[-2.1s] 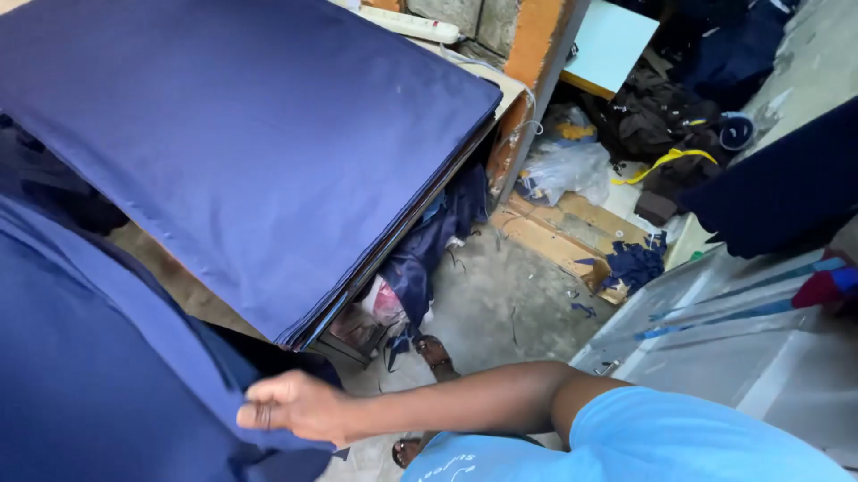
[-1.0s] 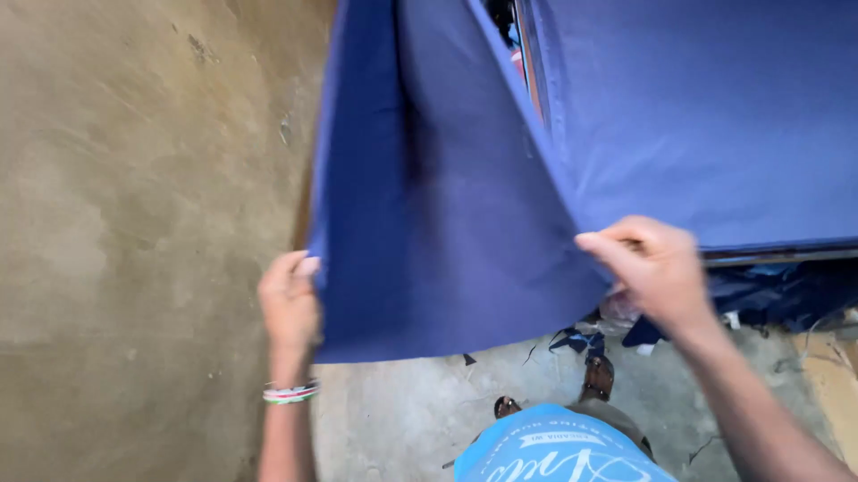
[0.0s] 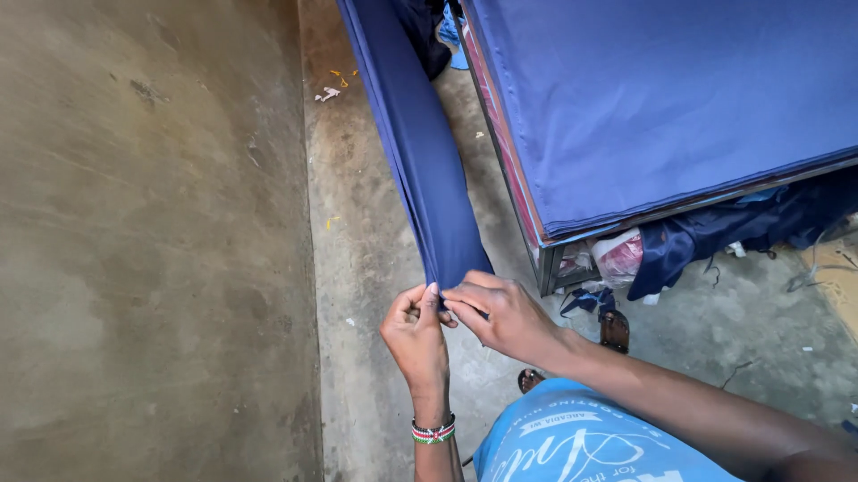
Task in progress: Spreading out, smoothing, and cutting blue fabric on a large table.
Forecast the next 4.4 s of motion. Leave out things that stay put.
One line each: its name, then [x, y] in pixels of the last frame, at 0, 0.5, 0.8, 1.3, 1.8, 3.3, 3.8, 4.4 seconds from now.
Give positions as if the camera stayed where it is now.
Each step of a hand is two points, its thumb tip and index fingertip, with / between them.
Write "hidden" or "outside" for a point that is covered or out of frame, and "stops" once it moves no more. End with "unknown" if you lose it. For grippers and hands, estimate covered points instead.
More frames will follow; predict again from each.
blue fabric sheet: [409, 120] [406, 131] [401, 131] [417, 147] [423, 167] [205, 277] [205, 206] [365, 122]
left hand: [432, 286]/[435, 283] [440, 297]/[450, 295] [442, 310]/[458, 311] [448, 323]/[460, 324] [445, 334]/[460, 325] unknown
right hand: [449, 301]/[443, 306] [456, 314]/[446, 315] [464, 324]/[453, 324] [467, 333]/[479, 343] [467, 341]/[472, 350] [442, 263]/[450, 270] [474, 341]/[465, 343] [631, 228]/[629, 232]

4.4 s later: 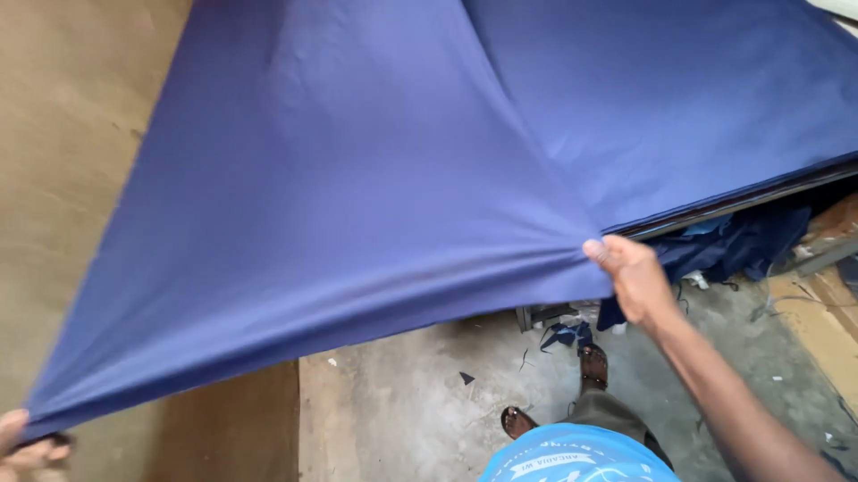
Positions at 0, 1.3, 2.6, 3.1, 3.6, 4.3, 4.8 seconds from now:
blue fabric sheet: [342, 154] [622, 15] [621, 51] [599, 51] outside outside outside
left hand: [52, 411]/[48, 417] [454, 232]/[457, 240] [464, 254]/[459, 256] [449, 274]/[442, 283] [524, 134]/[519, 136] outside/[847, 81] outside/[825, 82]
right hand: [582, 245]/[582, 250] outside outside outside outside outside outside

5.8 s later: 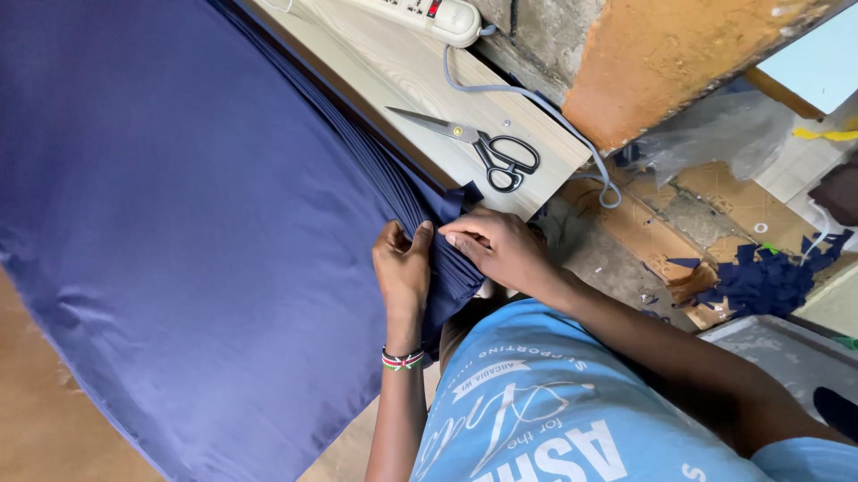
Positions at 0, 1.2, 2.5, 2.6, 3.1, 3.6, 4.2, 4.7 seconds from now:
blue fabric sheet: [181, 201] [180, 217] [199, 242] [200, 244] [202, 245] [200, 253] stops
left hand: [422, 225]/[414, 242] [427, 239]/[422, 240] [428, 251]/[423, 251] [428, 249]/[424, 252] [429, 249]/[425, 252] [429, 254]/[425, 251] [431, 251]/[427, 252] [428, 254]/[431, 257]
right hand: [450, 237]/[444, 232] [451, 232]/[449, 217] [440, 250]/[439, 240] [444, 250]/[441, 245] [450, 247]/[442, 234] [448, 250]/[438, 247] [442, 260]/[439, 246] [438, 265]/[438, 248]

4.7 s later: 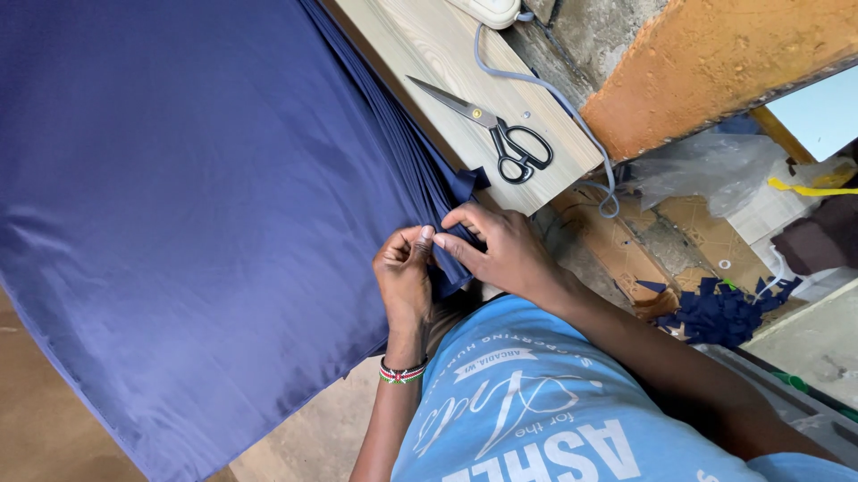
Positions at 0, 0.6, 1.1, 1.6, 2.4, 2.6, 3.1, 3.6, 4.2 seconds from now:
blue fabric sheet: [194, 187] [192, 189] [191, 191] [190, 194] [201, 189] [200, 190] [202, 194] [196, 201] [211, 234]
left hand: [431, 227]/[432, 231] [429, 225]/[432, 231] [431, 225]/[432, 232] [430, 226]/[431, 232] [438, 230]/[433, 232] [435, 230]/[430, 233] [442, 230]/[437, 234] [423, 236]/[419, 238] [416, 257]/[418, 244]
right hand: [444, 238]/[446, 221] [442, 239]/[444, 221] [455, 230]/[447, 221] [450, 233]/[448, 224] [471, 220]/[469, 213] [495, 193]/[491, 192] [468, 170]/[471, 165] [454, 218]/[447, 225] [495, 193]/[484, 174]

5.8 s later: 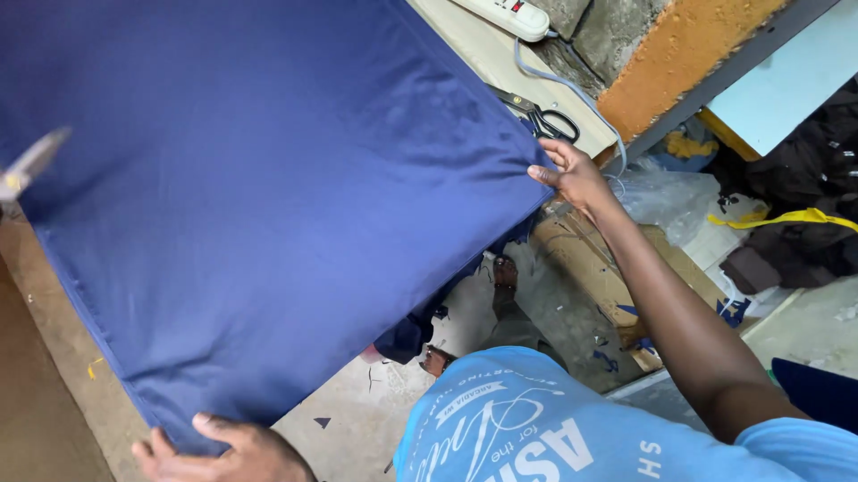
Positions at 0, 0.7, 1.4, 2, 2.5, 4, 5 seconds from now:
blue fabric sheet: [261, 167] [278, 99] [269, 101] [261, 117] [260, 152] stops
left hand: [207, 401]/[167, 411] [382, 215]/[377, 210] [502, 160]/[496, 166] [503, 157]/[500, 163] [515, 181]/[512, 174] outside outside
right hand: [530, 176]/[537, 143] [539, 169]/[539, 147] [537, 174]/[529, 149] [540, 161]/[532, 142] [568, 142]/[561, 131] [151, 475]/outside outside

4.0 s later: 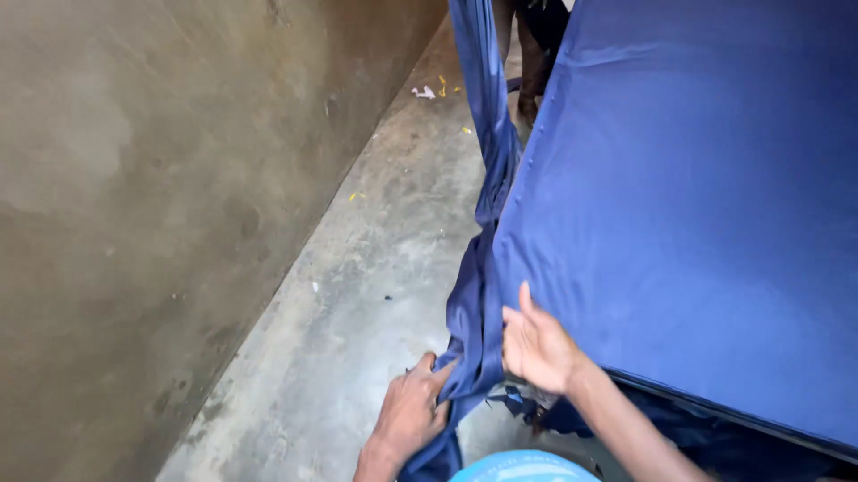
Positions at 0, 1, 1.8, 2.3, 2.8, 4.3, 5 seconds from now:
blue fabric sheet: [489, 194] [390, 295] [365, 255] [372, 214] [410, 217] [439, 229] [424, 213]
left hand: [446, 401]/[474, 360] [338, 389]/[357, 368] [281, 302]/[289, 294] [398, 357]/[389, 328] [425, 332]/[432, 329] [278, 306]/[276, 307] [406, 352]/[403, 352]
right hand: [510, 293]/[469, 314] [515, 432]/[520, 401] outside/[486, 472] [382, 432]/[407, 450] [379, 425]/[415, 437] [671, 435]/[662, 443] [419, 391]/[423, 387]

